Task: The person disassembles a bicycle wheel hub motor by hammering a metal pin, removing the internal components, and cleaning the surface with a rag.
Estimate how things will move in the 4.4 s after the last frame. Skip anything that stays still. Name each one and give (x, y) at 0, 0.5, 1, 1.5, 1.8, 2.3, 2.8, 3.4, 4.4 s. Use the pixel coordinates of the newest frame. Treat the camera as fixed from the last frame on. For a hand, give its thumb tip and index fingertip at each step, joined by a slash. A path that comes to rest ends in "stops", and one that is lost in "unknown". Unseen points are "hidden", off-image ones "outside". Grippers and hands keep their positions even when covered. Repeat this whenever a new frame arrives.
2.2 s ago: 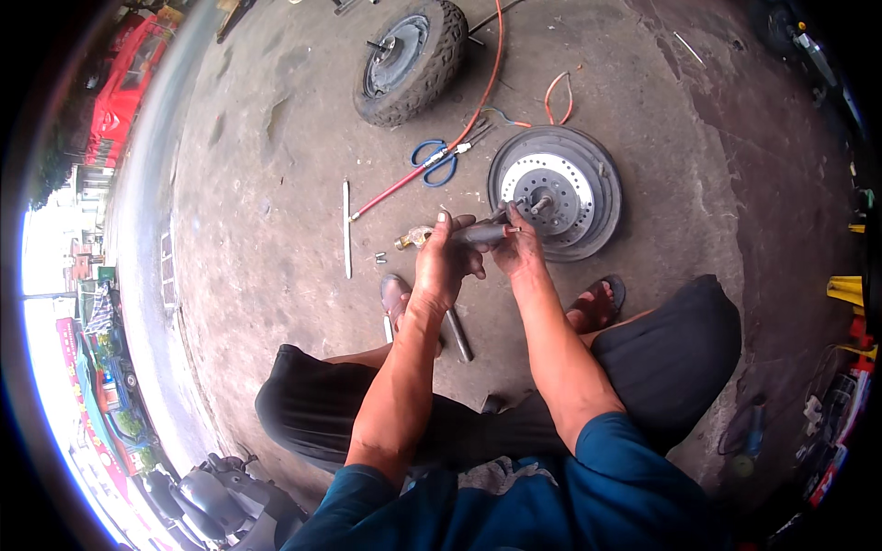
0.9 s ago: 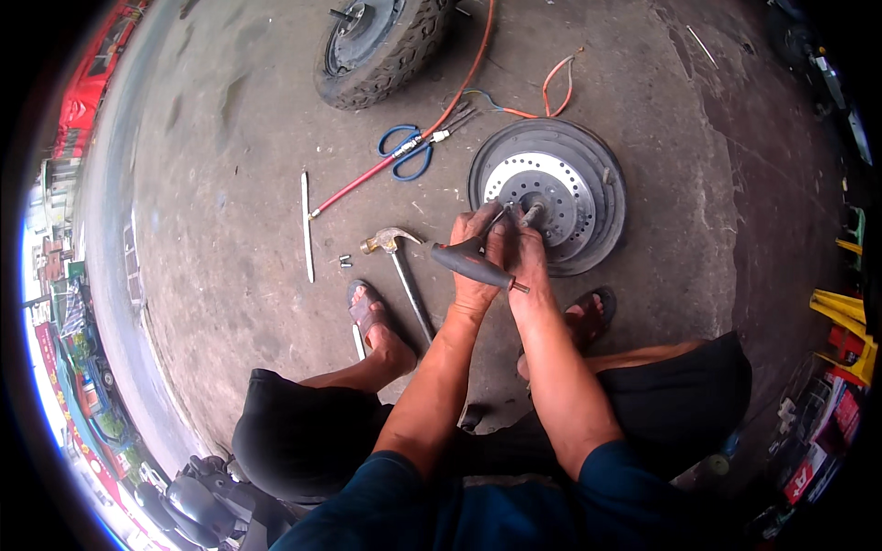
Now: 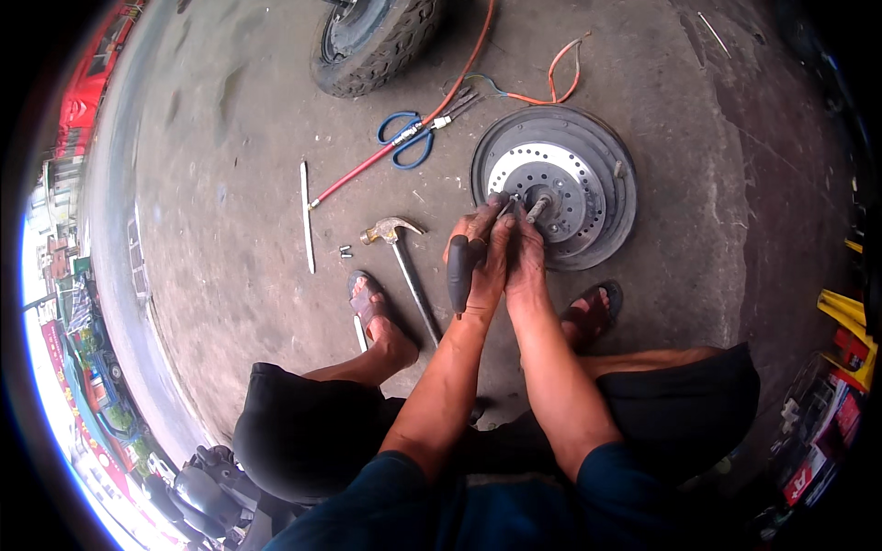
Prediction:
black T-handle hex key: (463, 262) (470, 268) (459, 264) (461, 259) (458, 262) (449, 257) (452, 258) (431, 252) (430, 192)
perforated steel brake disc: (544, 194) (544, 194) (544, 194) (544, 194) (544, 194) (544, 194) (544, 194) (544, 194) (529, 218)
left hand: (509, 222)/(498, 206) (502, 221)/(499, 211) (499, 230)/(498, 216) (501, 233)/(489, 211) (499, 229)/(493, 213) (497, 234)/(490, 212) (505, 231)/(484, 209) (479, 218)/(479, 213) (464, 202)/(471, 195)
right hand: (521, 208)/(503, 197) (520, 203)/(500, 198) (522, 204)/(495, 196) (516, 202)/(485, 211) (512, 212)/(485, 206) (507, 207)/(485, 209) (511, 205)/(483, 212) (516, 200)/(474, 200) (598, 231)/(592, 220)

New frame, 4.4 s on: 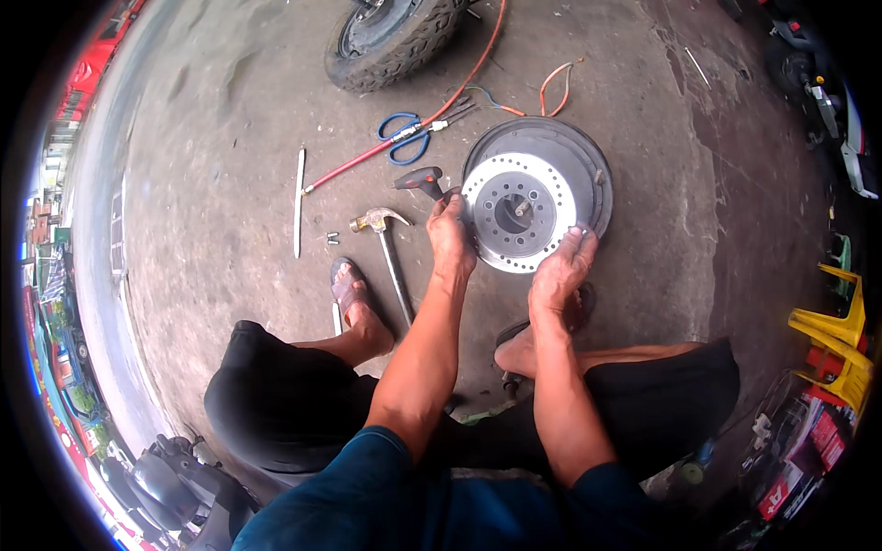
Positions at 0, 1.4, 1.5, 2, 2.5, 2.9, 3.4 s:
black T-handle hex key: (427, 183) (330, 231) (333, 232) (315, 153) (140, 29) (110, 118) (167, 126)
perforated steel brake disc: (517, 212) (465, 285) (463, 284) (422, 257) (396, 248) (391, 212) (380, 138)
left hand: (457, 195)/(464, 191) (344, 239)/(339, 249) (346, 241)/(344, 249) (333, 157)/(330, 162) (162, 33)/(186, 17) (124, 134)/(134, 132) (177, 130)/(180, 133)
right hand: (578, 228)/(573, 221) (508, 273)/(509, 273) (508, 271)/(511, 271) (455, 236)/(463, 232) (441, 224)/(449, 224) (444, 196)/(456, 198) (438, 113)/(456, 115)

